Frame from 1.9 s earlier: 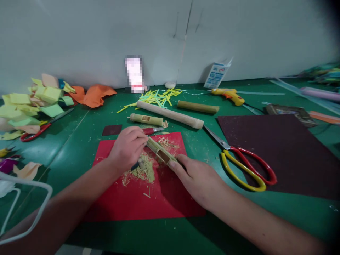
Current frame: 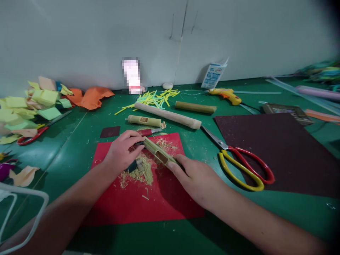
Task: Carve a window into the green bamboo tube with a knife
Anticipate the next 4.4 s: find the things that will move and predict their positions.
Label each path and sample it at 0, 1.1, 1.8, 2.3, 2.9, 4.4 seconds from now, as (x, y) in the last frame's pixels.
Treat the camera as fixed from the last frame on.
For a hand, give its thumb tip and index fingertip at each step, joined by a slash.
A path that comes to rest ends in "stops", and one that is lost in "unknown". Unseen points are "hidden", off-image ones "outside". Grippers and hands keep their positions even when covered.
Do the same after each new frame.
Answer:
small dark scraper piece: (140, 143) (136, 136) (134, 139) (140, 136) stops
left hand: (142, 144)/(146, 140) (137, 137)/(133, 138) (140, 138)/(139, 139) (139, 137)/(139, 136) (143, 144)/(144, 140) (142, 143)/(144, 142)

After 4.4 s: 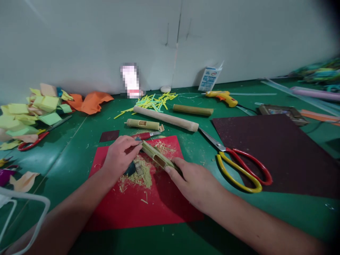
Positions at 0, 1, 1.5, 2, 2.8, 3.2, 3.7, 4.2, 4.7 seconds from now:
small dark scraper piece: (138, 140) (146, 147) (146, 146) (142, 142) (143, 143) (147, 144) (148, 146) (148, 146) (152, 148)
left hand: (140, 146)/(142, 145) (145, 149)/(147, 150) (147, 150)/(148, 153) stops

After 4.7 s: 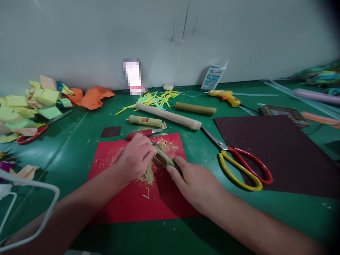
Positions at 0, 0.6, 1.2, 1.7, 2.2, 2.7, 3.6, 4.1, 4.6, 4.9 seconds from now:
small dark scraper piece: (155, 145) (145, 135) (153, 145) (152, 144) (152, 144) (152, 143) (166, 159) (167, 160) (165, 159) (164, 156)
left hand: (152, 145)/(151, 150) (150, 143)/(149, 147) (152, 144)/(150, 150) (152, 145)/(150, 151) (154, 148)/(153, 154) (153, 148)/(152, 154) (162, 158)/(161, 164) (163, 160)/(162, 167) (161, 158)/(159, 166) (161, 158)/(160, 164)

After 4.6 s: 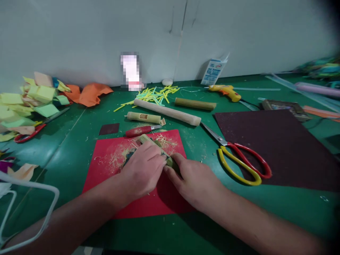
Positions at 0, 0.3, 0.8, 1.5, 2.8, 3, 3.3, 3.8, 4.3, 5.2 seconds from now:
small dark scraper piece: (164, 156) (163, 152) (161, 150) (166, 157) (162, 152) (147, 138) (148, 139) (145, 137) stops
left hand: (160, 155)/(158, 163) (160, 155)/(159, 161) (161, 155)/(159, 162) (161, 155)/(159, 161) (158, 151)/(155, 157) (152, 143)/(149, 149) (149, 142)/(147, 147) (148, 142)/(147, 147) (146, 143)/(146, 147) (148, 144)/(146, 150)

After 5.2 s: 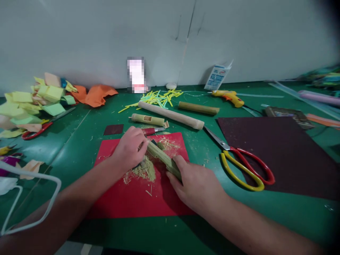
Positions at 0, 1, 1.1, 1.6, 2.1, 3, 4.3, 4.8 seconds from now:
small dark scraper piece: (148, 140) (154, 144) (146, 140) (150, 142) (153, 144) (144, 136) (152, 143) (149, 140)
left hand: (152, 146)/(150, 152) (152, 148)/(149, 155) (150, 147)/(147, 154) (150, 148)/(148, 154) (153, 151)/(151, 156) (146, 140)/(145, 144) (151, 148)/(148, 154) (151, 146)/(149, 152)

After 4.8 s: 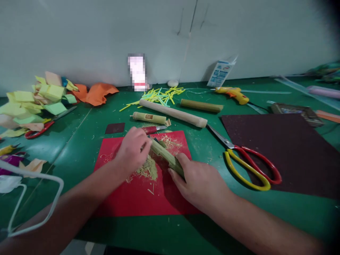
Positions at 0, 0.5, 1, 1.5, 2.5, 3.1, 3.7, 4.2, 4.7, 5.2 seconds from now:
small dark scraper piece: (150, 138) (150, 137) (166, 154) (163, 151) (150, 135) (163, 151) (156, 139) (150, 135) stops
left hand: (153, 145)/(151, 151) (157, 147)/(154, 155) (164, 156)/(161, 162) (160, 152)/(158, 159) (157, 146)/(154, 152) (160, 147)/(157, 153) (162, 150)/(160, 157) (157, 145)/(155, 152) (156, 142)/(154, 148) (155, 143)/(153, 148)
right hand: (174, 169)/(178, 165) (175, 170)/(179, 167) (174, 170)/(178, 168) (173, 170)/(179, 168) (172, 165)/(177, 165) (172, 165)/(177, 166) (173, 166)/(178, 167) (172, 166)/(178, 166) (172, 163)/(177, 166) (172, 161)/(177, 166)

